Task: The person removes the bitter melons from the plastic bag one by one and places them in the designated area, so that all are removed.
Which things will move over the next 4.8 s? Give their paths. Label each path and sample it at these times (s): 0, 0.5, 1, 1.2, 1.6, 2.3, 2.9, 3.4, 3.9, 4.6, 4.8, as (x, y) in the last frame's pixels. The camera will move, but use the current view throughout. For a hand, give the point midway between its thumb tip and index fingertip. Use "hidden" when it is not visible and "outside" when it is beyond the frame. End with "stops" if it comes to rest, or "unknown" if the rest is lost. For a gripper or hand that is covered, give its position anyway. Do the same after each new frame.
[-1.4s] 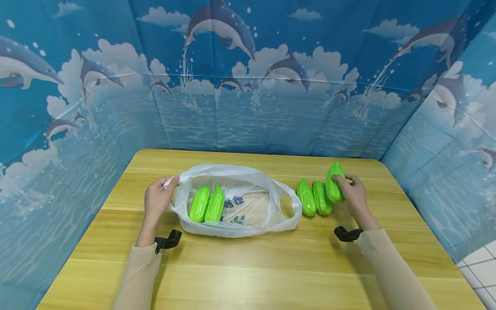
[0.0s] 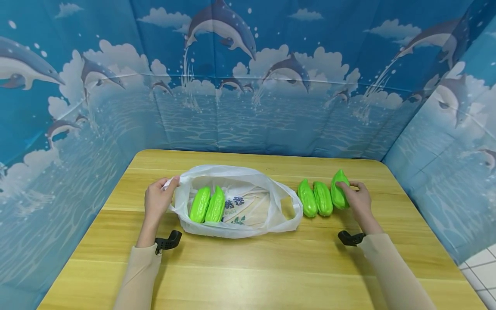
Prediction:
green bitter melon: (339, 189) (340, 192) (339, 194) (339, 195) (339, 197) stops

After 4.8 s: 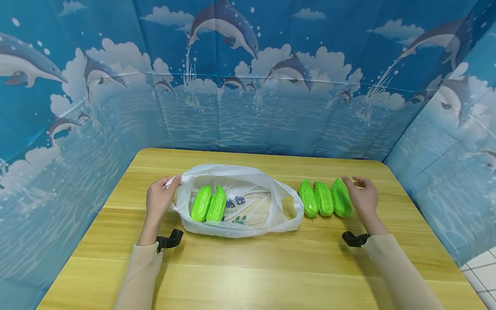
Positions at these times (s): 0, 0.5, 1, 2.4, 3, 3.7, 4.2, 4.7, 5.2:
right hand: (358, 177) (345, 169) (331, 166) (285, 180) (268, 183) (251, 184) (245, 185) (236, 187) (233, 191)

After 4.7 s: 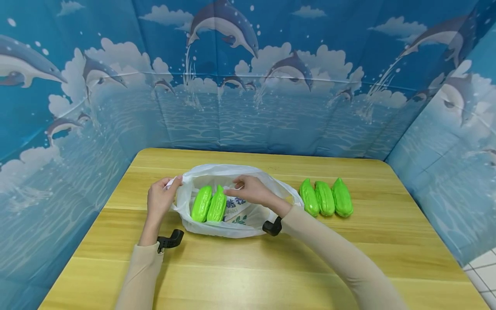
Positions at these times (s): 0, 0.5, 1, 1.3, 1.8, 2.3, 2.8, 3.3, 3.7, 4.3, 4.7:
green bitter melon: (217, 205) (217, 205) (217, 205) (217, 205) (217, 205) (218, 204) (220, 202) (225, 200) (227, 200) (233, 199) (238, 198)
right hand: (237, 187) (233, 191) (230, 195) (229, 196) (227, 197) (228, 196) (230, 195) (232, 193) (234, 191) (238, 189) (243, 186)

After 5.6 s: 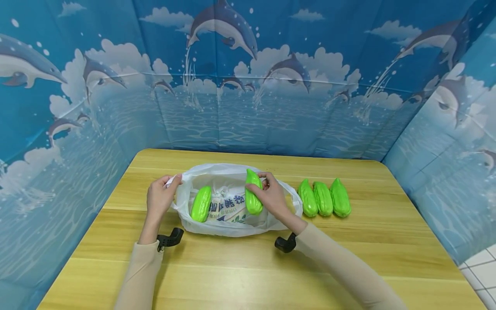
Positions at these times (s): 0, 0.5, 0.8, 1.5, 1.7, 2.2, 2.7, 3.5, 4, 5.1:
green bitter melon: (253, 192) (264, 189) (268, 188) (281, 185) (284, 183) (293, 182) (301, 179) (323, 175) (335, 176) (349, 182)
right hand: (259, 180) (270, 177) (275, 176) (288, 174) (292, 173) (302, 171) (312, 169) (334, 166) (348, 168) (362, 174)

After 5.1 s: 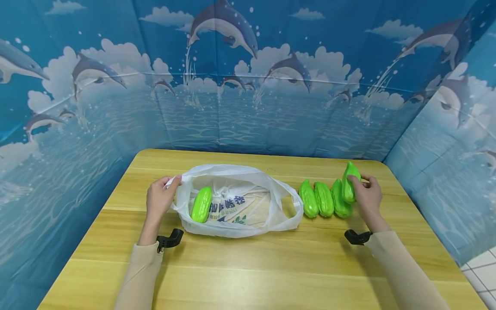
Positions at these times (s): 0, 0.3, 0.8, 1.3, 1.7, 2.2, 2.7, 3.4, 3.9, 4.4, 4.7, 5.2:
green bitter melon: (350, 183) (351, 185) (354, 186) (356, 190) (357, 193) (357, 195) (358, 198) stops
right hand: (363, 174) (364, 176) (366, 178) (369, 181) (369, 185) (368, 187) (368, 189) (367, 191) (366, 191) (367, 192) (367, 191) (372, 189)

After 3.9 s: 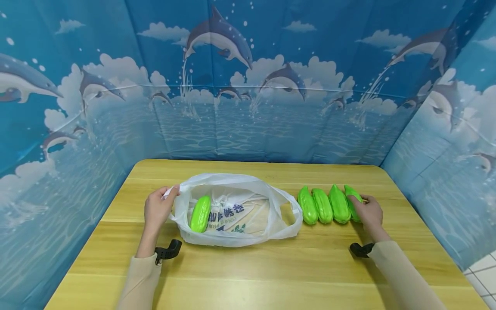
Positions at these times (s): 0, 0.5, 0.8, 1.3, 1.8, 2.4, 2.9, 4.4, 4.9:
right hand: (364, 195) (365, 196) (365, 196) (370, 193) (366, 183) (349, 174) (333, 172) (277, 182) (263, 186)

